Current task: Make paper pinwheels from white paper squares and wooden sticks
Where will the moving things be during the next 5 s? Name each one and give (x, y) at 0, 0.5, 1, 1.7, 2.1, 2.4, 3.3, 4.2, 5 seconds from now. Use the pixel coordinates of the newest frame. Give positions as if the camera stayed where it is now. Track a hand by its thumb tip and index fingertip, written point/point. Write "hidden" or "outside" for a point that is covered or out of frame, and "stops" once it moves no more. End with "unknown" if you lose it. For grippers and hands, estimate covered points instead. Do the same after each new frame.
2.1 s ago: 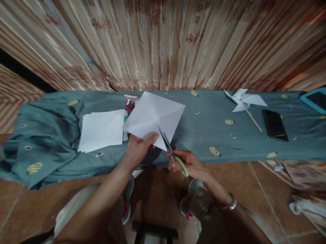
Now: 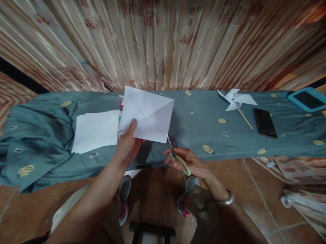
creased white paper square: (146, 116) (150, 117) (151, 118) (150, 118) (149, 118) (149, 117) (154, 120) (156, 123) (156, 124)
left hand: (137, 118)/(139, 116) (141, 120)/(142, 117) (141, 121)/(141, 116) (141, 122)/(139, 114) (138, 122)/(139, 115) (138, 121)/(138, 115) (144, 124)/(142, 118) (147, 126)/(146, 121) (147, 126)/(146, 119)
right hand: (170, 165)/(164, 156) (168, 164)/(163, 157) (167, 165)/(163, 158) (164, 167)/(162, 161) (165, 167)/(162, 159) (165, 166)/(163, 159) (165, 166)/(163, 157) (164, 164)/(163, 153) (164, 162)/(162, 150)

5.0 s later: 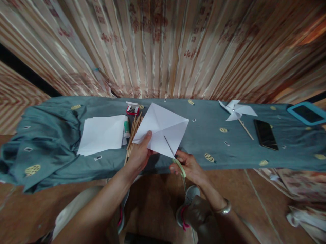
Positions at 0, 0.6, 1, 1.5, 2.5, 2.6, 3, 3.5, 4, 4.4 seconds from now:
creased white paper square: (161, 130) (163, 131) (163, 131) (163, 131) (172, 159) (172, 158) (176, 134) (152, 122) (153, 123) (155, 125)
green-handled scissors: (175, 157) (175, 158) (175, 158) (174, 158) (195, 146) (194, 147) (199, 137) (180, 151) (172, 162) (173, 160)
left hand: (152, 132)/(151, 126) (154, 134)/(153, 128) (154, 133)/(154, 128) (154, 134)/(153, 128) (161, 151)/(159, 145) (161, 146)/(161, 143) (172, 145)/(172, 135) (139, 124)/(140, 119) (139, 123)/(141, 119) (143, 124)/(146, 122)
right hand: (167, 168)/(165, 156) (167, 169)/(171, 162) (167, 167)/(168, 159) (166, 167)/(172, 162) (184, 157)/(183, 149) (185, 155)/(183, 149) (185, 138)/(187, 135) (175, 154)/(171, 151) (170, 168)/(165, 166) (170, 167)/(165, 166)

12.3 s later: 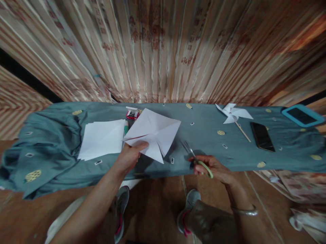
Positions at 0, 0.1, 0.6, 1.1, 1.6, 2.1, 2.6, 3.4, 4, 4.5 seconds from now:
creased white paper square: (154, 133) (157, 140) (174, 154) (171, 152) (162, 146) (148, 132) (151, 132) stops
green-handled scissors: (196, 161) (203, 152) (196, 145) (191, 146) (185, 149) (173, 171) (172, 170) (172, 168) (171, 167) (170, 166)
left hand: (150, 143)/(146, 135) (154, 149)/(151, 141) (160, 146)/(166, 149) (162, 154)/(163, 150) (159, 149)/(160, 144) (143, 132)/(146, 128) (148, 131)/(148, 127) (150, 135)/(149, 128) (149, 134)/(145, 127) (147, 134)/(146, 127)
right hand: (193, 167)/(188, 162) (199, 154)/(193, 152) (186, 150)/(184, 146) (181, 150)/(181, 147) (175, 152)/(178, 150) (170, 178)/(162, 174) (169, 179)/(162, 174) (168, 176)/(162, 172) (164, 177)/(162, 171) (162, 177)/(161, 171)

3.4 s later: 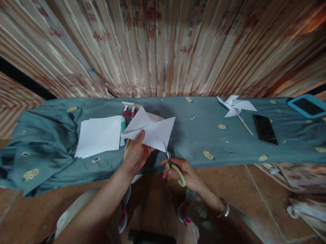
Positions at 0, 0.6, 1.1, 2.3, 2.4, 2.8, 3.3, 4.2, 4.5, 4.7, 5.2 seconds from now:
creased white paper square: (150, 128) (151, 129) (150, 127) (151, 130) (152, 130) (153, 133) (154, 133) (155, 134) (155, 133) (154, 134) (156, 136)
left hand: (146, 130)/(145, 124) (146, 130)/(141, 123) (144, 130)/(142, 122) (147, 132)/(143, 125) (148, 133)/(145, 125) (148, 135)/(147, 127) (150, 136)/(150, 128) (151, 138)/(151, 130) (151, 138)/(151, 130) (150, 137)/(150, 130) (152, 138)/(153, 132)
right hand: (166, 173)/(160, 168) (162, 174)/(160, 167) (160, 174)/(159, 167) (158, 172)/(160, 167) (159, 172)/(159, 165) (158, 170)/(160, 165) (158, 169)/(160, 166) stops

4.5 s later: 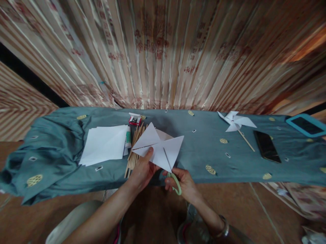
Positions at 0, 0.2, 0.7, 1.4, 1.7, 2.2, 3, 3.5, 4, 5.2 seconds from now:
creased white paper square: (159, 145) (159, 146) (161, 147) (161, 147) (161, 147) (160, 148) (159, 147) (162, 139) (164, 148) (166, 152)
green-handled scissors: (171, 171) (171, 173) (172, 173) (172, 172) (172, 173) (172, 173) (169, 177) (203, 171) (206, 150) (218, 147)
left hand: (155, 149)/(156, 141) (155, 149)/(155, 141) (157, 149)/(158, 144) (157, 149)/(159, 146) (156, 150)/(158, 146) (158, 150)/(159, 145) (155, 148)/(156, 144) (157, 146)/(157, 139) (166, 161)/(165, 156) (170, 173)/(176, 163)
right hand: (162, 181)/(163, 179) (162, 182)/(162, 179) (163, 181)/(163, 180) (162, 179)/(162, 178) (162, 180)/(162, 177) (162, 180)/(162, 178) (161, 187)/(160, 183) (194, 176)/(192, 171) (205, 156)/(215, 145) (188, 147)/(185, 139)

